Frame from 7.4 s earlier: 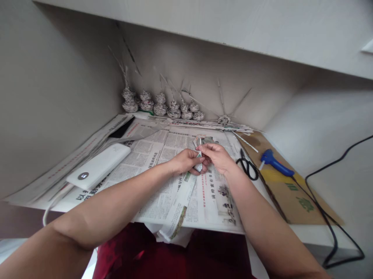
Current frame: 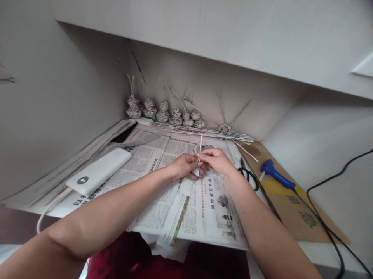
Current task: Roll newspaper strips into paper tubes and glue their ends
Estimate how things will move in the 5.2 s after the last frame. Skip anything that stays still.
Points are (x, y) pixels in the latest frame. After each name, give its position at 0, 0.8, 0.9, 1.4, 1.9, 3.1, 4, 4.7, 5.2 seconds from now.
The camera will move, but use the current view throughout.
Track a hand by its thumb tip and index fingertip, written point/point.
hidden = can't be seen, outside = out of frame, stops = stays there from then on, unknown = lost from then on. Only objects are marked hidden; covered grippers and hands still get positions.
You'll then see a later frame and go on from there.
newspaper strip / paper tube: (186, 191) (188, 189) (188, 188) (188, 188) (189, 187) (193, 182) (203, 188) (201, 179) (202, 176)
left hand: (208, 164)/(205, 170) (210, 168)/(207, 173) (210, 169)/(207, 174) (211, 169)/(207, 174) (211, 168)/(207, 174) (211, 170)/(208, 177) (214, 189)/(210, 195) (211, 172)/(209, 178) (212, 174)/(208, 179)
right hand: (197, 155)/(197, 159) (197, 154)/(200, 158) (198, 154)/(202, 158) (199, 153)/(202, 157) (199, 154)/(200, 157) (203, 153)/(203, 155) (230, 135)/(224, 136) (206, 150)/(204, 152) (205, 151)/(203, 153)

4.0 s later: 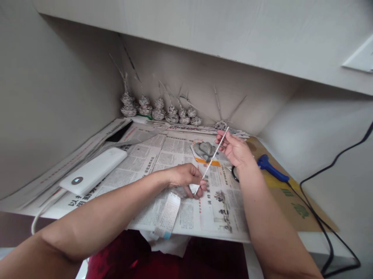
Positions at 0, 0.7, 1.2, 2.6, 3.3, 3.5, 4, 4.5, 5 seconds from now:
newspaper strip / paper tube: (199, 184) (197, 175) (198, 172) (199, 170) (200, 166) (200, 165) (200, 167) (200, 166) (200, 163)
left hand: (210, 185)/(206, 190) (207, 168)/(205, 174) (208, 170)/(204, 175) (209, 171)/(207, 177) (208, 170)/(206, 176) stops
right hand: (225, 130)/(220, 132) (202, 146)/(200, 148) (200, 148)/(199, 149) (200, 149)/(199, 151) (201, 148)/(200, 150) (200, 150)/(198, 153) (201, 149)/(198, 152) (199, 151)/(198, 155) (205, 150)/(203, 149)

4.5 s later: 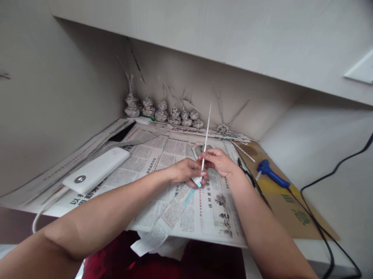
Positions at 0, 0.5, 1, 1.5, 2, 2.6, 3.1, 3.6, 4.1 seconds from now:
newspaper strip / paper tube: (202, 169) (203, 166) (203, 165) (202, 164) (202, 162) (202, 158) (203, 156) (203, 152) (205, 148)
right hand: (202, 154)/(200, 158) (206, 153)/(205, 152) (205, 150)/(205, 152) (205, 151)/(206, 148) (200, 152)/(196, 154) (200, 152)/(199, 155) (201, 152)/(200, 155) (202, 151)/(199, 153) (202, 152)/(202, 155)

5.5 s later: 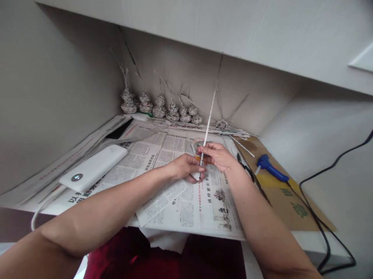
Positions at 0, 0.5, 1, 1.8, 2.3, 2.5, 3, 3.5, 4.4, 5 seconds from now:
newspaper strip / paper tube: (207, 133) (206, 128) (211, 123) (212, 120) (212, 117) (214, 117) (214, 117) (214, 117) (234, 120) (243, 148)
left hand: (208, 170)/(206, 172) (209, 169)/(205, 172) (208, 169)/(206, 172) (207, 169)/(205, 172) (208, 170)/(205, 172) (208, 170)/(206, 172) (208, 171)/(206, 170) (208, 172)/(206, 171) (195, 156)/(195, 151) (173, 137)/(172, 132)
right hand: (200, 148)/(200, 150) (202, 148)/(198, 149) (203, 147)/(200, 148) (203, 147)/(200, 149) (203, 147)/(199, 149) (204, 147)/(202, 149) (204, 146)/(200, 148) (205, 145)/(202, 148) (208, 139)/(209, 142) (202, 143)/(197, 141)

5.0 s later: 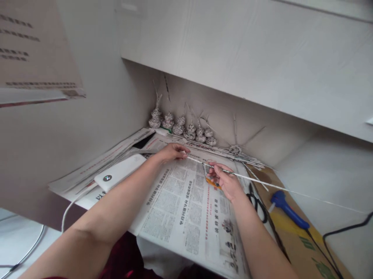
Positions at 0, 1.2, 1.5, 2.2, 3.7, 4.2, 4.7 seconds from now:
newspaper strip / paper tube: (256, 181) (239, 192) (234, 202) (212, 212) (201, 223) stops
left hand: (189, 157)/(189, 152) (170, 136)/(170, 136) (174, 136)/(174, 137) (180, 139)/(180, 140) (187, 145)/(187, 147) (189, 147)/(189, 149) (190, 148)/(190, 150)
right hand: (216, 167)/(211, 164) (210, 181)/(211, 170) (226, 198)/(225, 198) (213, 209)/(210, 219) (195, 192)/(191, 200) (192, 183)/(190, 193) (192, 176)/(193, 185)

